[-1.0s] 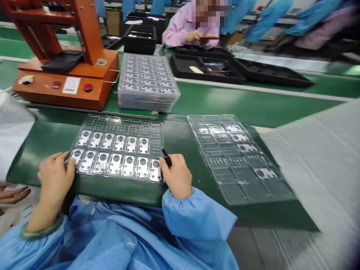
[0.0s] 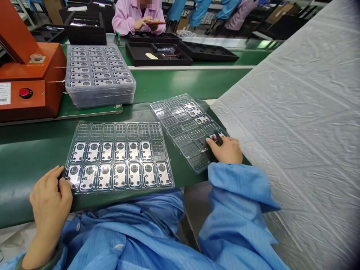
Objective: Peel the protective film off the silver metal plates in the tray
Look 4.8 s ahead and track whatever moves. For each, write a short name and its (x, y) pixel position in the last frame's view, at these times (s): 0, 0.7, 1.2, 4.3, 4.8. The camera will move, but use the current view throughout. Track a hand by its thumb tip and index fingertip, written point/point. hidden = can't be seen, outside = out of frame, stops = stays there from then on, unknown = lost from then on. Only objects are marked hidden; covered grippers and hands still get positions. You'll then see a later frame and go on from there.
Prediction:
black tweezers: (218, 138) (221, 133) (208, 129) (174, 116) (164, 130)
silver metal plate: (217, 137) (216, 135) (186, 141) (161, 153) (161, 153)
silver metal plate: (202, 119) (202, 119) (202, 119) (163, 135) (157, 135)
right hand: (208, 139)/(213, 140) (211, 138)/(213, 137) (194, 135)/(193, 132) (166, 126)/(165, 127) (155, 137)/(158, 131)

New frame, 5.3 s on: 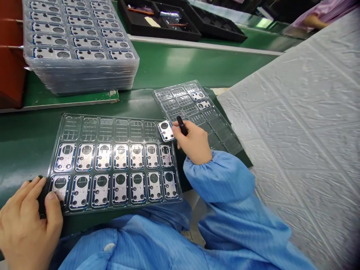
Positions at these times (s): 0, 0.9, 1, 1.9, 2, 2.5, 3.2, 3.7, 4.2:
black tweezers: (182, 126) (206, 101) (208, 99) (170, 116) (168, 115) (199, 89) (205, 90) (199, 89) (162, 111)
silver metal plate: (203, 105) (200, 103) (202, 103) (155, 130) (156, 131) (151, 131) stops
right hand: (173, 127)/(171, 128) (195, 104)/(199, 109) (197, 104)/(203, 108) (159, 124)/(161, 119) (159, 124)/(160, 122) (189, 97)/(191, 96) (195, 97)/(196, 99) (190, 97)/(196, 92) (161, 113)/(158, 106)

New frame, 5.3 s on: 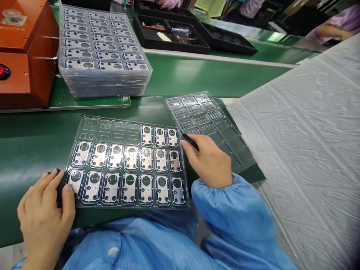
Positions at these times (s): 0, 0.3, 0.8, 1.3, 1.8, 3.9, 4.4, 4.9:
clear plastic tray with many metal plates: (129, 160) (129, 160) (177, 155) (210, 142) (213, 137) (219, 126) (224, 133) (220, 156)
clear plastic tray, mostly empty: (209, 127) (210, 130) (219, 110) (187, 141) (208, 99) hidden (226, 184) (210, 188)
black tweezers: (191, 142) (198, 150) (249, 166) (220, 199) (219, 186) hidden (206, 200) (256, 218)
left hand: (69, 187)/(61, 171) (80, 191)/(69, 170) (130, 177)/(130, 158) (165, 141)/(167, 123) (183, 127)/(179, 114) (202, 136)/(205, 140) (211, 149)/(210, 153) (215, 196)/(219, 201)
right hand: (184, 143)/(187, 137) (196, 152)/(200, 155) (233, 159)/(238, 162) (214, 184)/(216, 183) (209, 171)/(215, 175) unknown

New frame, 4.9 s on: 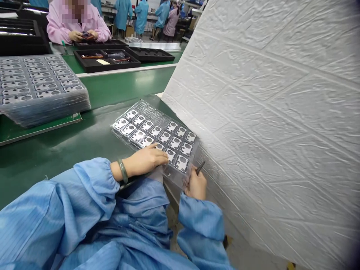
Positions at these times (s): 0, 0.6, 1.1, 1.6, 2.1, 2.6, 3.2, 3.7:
clear plastic tray with many metal plates: (156, 133) (157, 138) (158, 137) (157, 136) (157, 137) (145, 133) (157, 128) (161, 125)
clear plastic tray, mostly empty: (169, 161) (160, 144) (159, 142) (158, 141) (157, 141) (145, 137) (158, 133) (161, 129)
black tweezers: (200, 168) (200, 169) (198, 164) (196, 164) (168, 107) (147, 93) (191, 119) (178, 157)
left hand: (161, 161)/(167, 165) (163, 171)/(167, 173) (119, 123)/(119, 122) (118, 121)/(119, 120) (130, 127)/(129, 122) (131, 128)/(131, 123) (154, 158)/(154, 142) (151, 150)/(152, 140)
right hand: (192, 162)/(188, 166) (200, 162)/(189, 163) (192, 159)/(188, 166) (189, 159)/(186, 165) (163, 110)/(166, 113) (143, 93)/(146, 93) (177, 125)/(178, 125) (163, 158)/(165, 158)

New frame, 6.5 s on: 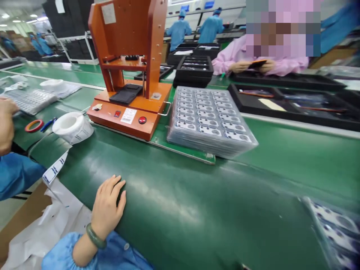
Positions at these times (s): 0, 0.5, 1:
left hand: (122, 192)/(125, 182) (120, 196)/(127, 186) (107, 174)/(111, 163)

